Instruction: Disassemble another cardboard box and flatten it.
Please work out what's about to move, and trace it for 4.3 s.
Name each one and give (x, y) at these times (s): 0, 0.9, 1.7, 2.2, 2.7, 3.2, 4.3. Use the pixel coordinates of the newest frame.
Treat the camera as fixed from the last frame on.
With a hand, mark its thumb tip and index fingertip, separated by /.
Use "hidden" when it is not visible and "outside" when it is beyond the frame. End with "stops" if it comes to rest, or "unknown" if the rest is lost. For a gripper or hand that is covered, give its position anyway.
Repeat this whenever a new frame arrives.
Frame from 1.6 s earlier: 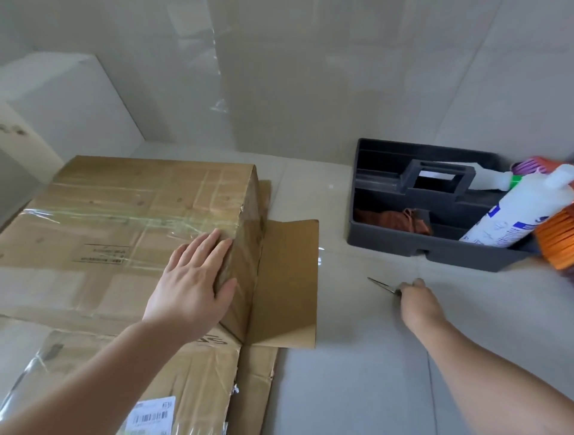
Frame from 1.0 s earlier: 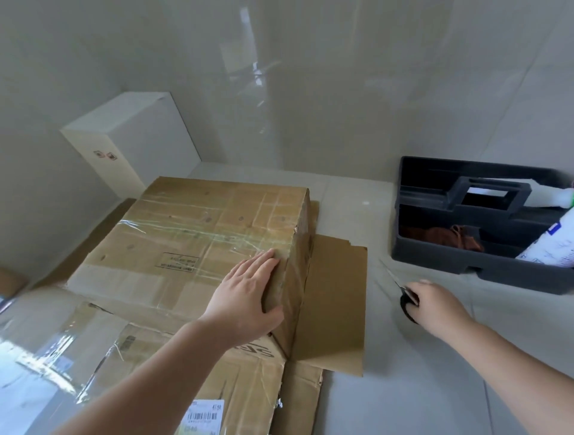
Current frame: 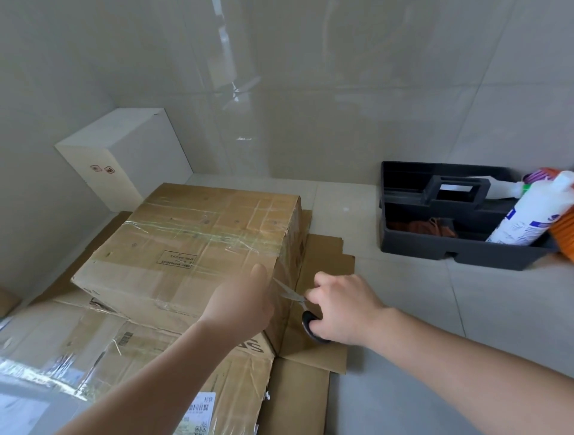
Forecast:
black-handled scissors: (304, 308) (302, 310) (304, 309) (299, 313) (295, 314) (297, 301) (299, 281)
left hand: (260, 293)/(255, 290) (255, 309)/(254, 307) (256, 292)/(248, 305) (255, 291)/(247, 302) (258, 293)/(250, 303) (259, 297)/(248, 310) (267, 276)/(254, 284)
right hand: (302, 316)/(312, 304) (301, 316)/(310, 306) (303, 315)/(313, 309) (300, 320)/(310, 315) (302, 316)/(307, 316) (306, 314)/(313, 312) (298, 293)/(309, 285)

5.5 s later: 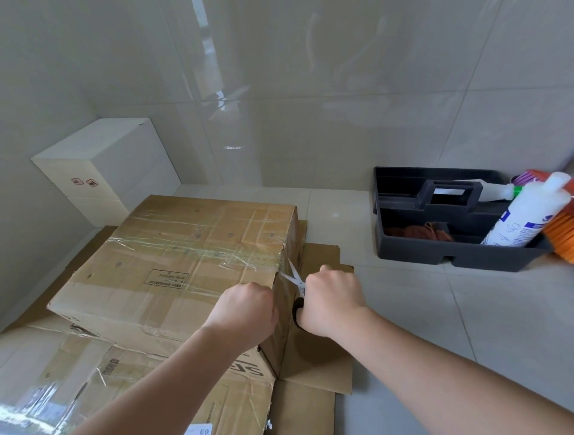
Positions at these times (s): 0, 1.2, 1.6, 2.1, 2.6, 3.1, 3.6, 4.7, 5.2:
black-handled scissors: (300, 289) (307, 278) (314, 263) (314, 264) (311, 249) (314, 243) (313, 233) (342, 290) (325, 288)
taped brown cardboard box: (193, 272) (196, 276) (197, 280) (200, 277) (201, 278) (203, 278) (202, 278) (202, 292) (198, 293)
left hand: (269, 298)/(257, 312) (274, 300)/(261, 316) (277, 309)/(264, 323) (270, 326)/(263, 331) (271, 330)/(264, 333) (271, 333)/(263, 338) (274, 337)/(262, 346) (272, 300)/(266, 322) (275, 306)/(260, 325)
right hand: (305, 299)/(311, 292) (317, 289)/(324, 288) (315, 276)/(324, 273) (320, 277)/(326, 272) (318, 267)/(320, 261) (325, 264)/(326, 257) (333, 252)/(324, 255) (329, 307)/(332, 304) (310, 296)/(317, 310)

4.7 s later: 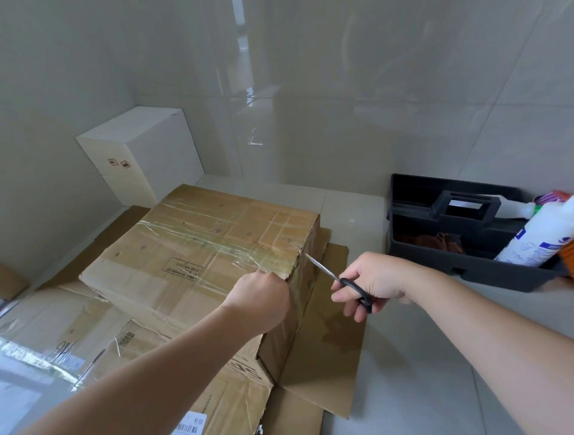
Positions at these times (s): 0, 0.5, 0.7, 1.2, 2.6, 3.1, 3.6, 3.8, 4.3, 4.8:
black-handled scissors: (343, 283) (326, 278) (323, 283) (316, 284) (323, 285) (326, 277) (319, 273) (316, 269) (292, 256) (281, 251)
taped brown cardboard box: (215, 267) (215, 266) (216, 268) (218, 269) (229, 276) (229, 283) stops
left hand: (276, 286)/(269, 304) (279, 291)/(263, 306) (280, 299)/(263, 313) (280, 303)/(265, 315) (295, 323)/(283, 334) (304, 282)/(303, 263) (297, 272)/(308, 250) (301, 268)/(297, 262) (289, 254)/(285, 250) (213, 232)/(204, 223)
right hand: (328, 296)/(332, 295) (311, 282)/(317, 298) (305, 288)/(313, 304) (302, 294)/(313, 306) (307, 286)/(326, 306) (316, 277)/(326, 293) (304, 270)/(319, 275) (296, 260)/(316, 267) (279, 263)/(303, 268) (278, 262)/(297, 267)

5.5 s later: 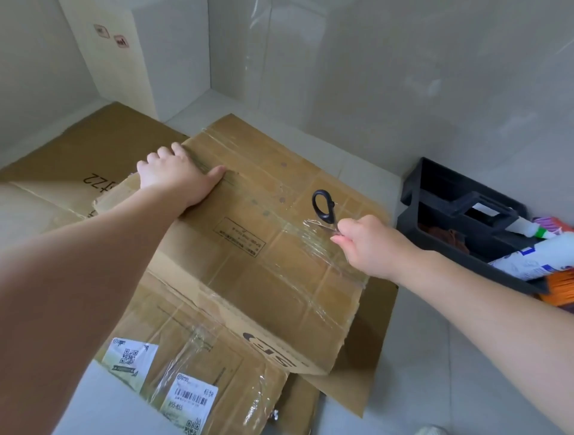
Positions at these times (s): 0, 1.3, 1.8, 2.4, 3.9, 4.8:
black-handled scissors: (326, 217) (311, 219) (287, 208) (282, 202) (247, 183) (276, 213)
taped brown cardboard box: (256, 238) (254, 240) (264, 248) (263, 247) (275, 254) (295, 246)
left hand: (224, 166)/(172, 148) (221, 166)/(170, 144) (219, 168)/(178, 154) (185, 164)/(176, 171) (198, 187)/(176, 171) (265, 194)/(266, 196)
right hand: (335, 234)/(354, 244) (325, 234)/(337, 247) (309, 231)/(319, 239) (303, 227)/(313, 233) (266, 202)/(272, 210) (277, 226)/(292, 187)

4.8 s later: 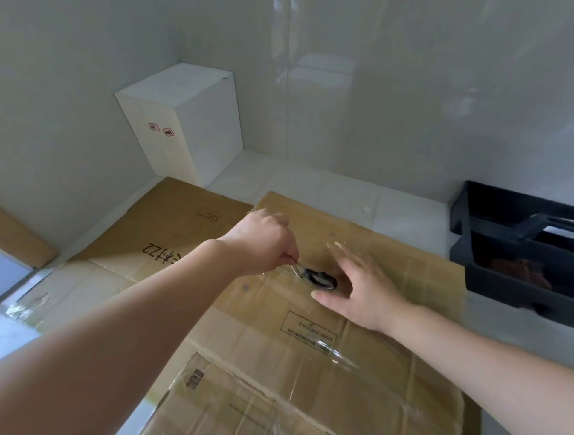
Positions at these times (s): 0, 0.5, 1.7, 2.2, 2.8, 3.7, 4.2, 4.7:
black-handled scissors: (309, 274) (307, 277) (257, 248) (235, 239) (206, 227) (274, 222) (297, 228) (316, 227)
taped brown cardboard box: (332, 309) (331, 312) (324, 305) (318, 306) (323, 308) (343, 305) stops
left hand: (296, 256)/(298, 257) (294, 261)/(298, 259) (244, 240)/(248, 236) (226, 233)/(226, 230) (198, 217)/(203, 216) (277, 228)/(282, 218) (297, 226)/(307, 206) (302, 229)/(307, 234)
right hand: (310, 291)/(323, 244) (330, 321)/(340, 257) (334, 320)/(341, 258) (331, 321)/(338, 259) (319, 307)/(326, 255) (290, 251)/(276, 227) (308, 259)/(295, 204) (296, 236)/(300, 211)

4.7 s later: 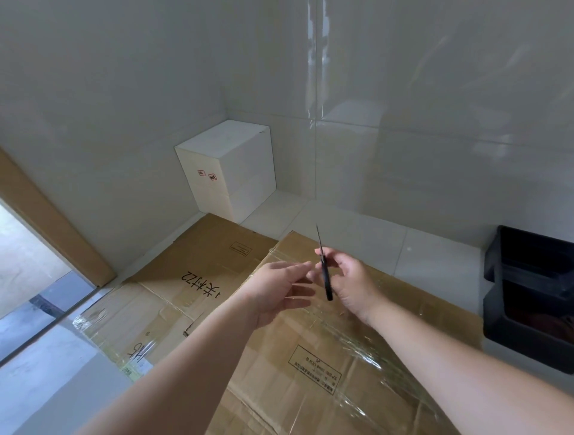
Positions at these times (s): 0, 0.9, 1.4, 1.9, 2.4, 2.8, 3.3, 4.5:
black-handled scissors: (325, 267) (418, 316) (432, 349) (339, 232) (364, 291) (375, 315) (325, 263) (407, 364)
taped brown cardboard box: (345, 345) (329, 344) (331, 346) (293, 323) (295, 322) (290, 322) (291, 318) (316, 313)
left hand: (310, 269)/(315, 274) (296, 276)/(263, 263) (308, 276)/(274, 253) (237, 302)/(193, 290) (256, 284)/(222, 265) (263, 275)/(230, 265) (266, 338)/(235, 303) (314, 353)/(304, 345)
right hand: (304, 275)/(312, 252) (404, 322)/(423, 308) (409, 348)/(433, 337) (328, 242)/(338, 224) (349, 300)/(363, 283) (353, 322)/(372, 306) (317, 274)/(324, 251) (403, 378)/(394, 349)

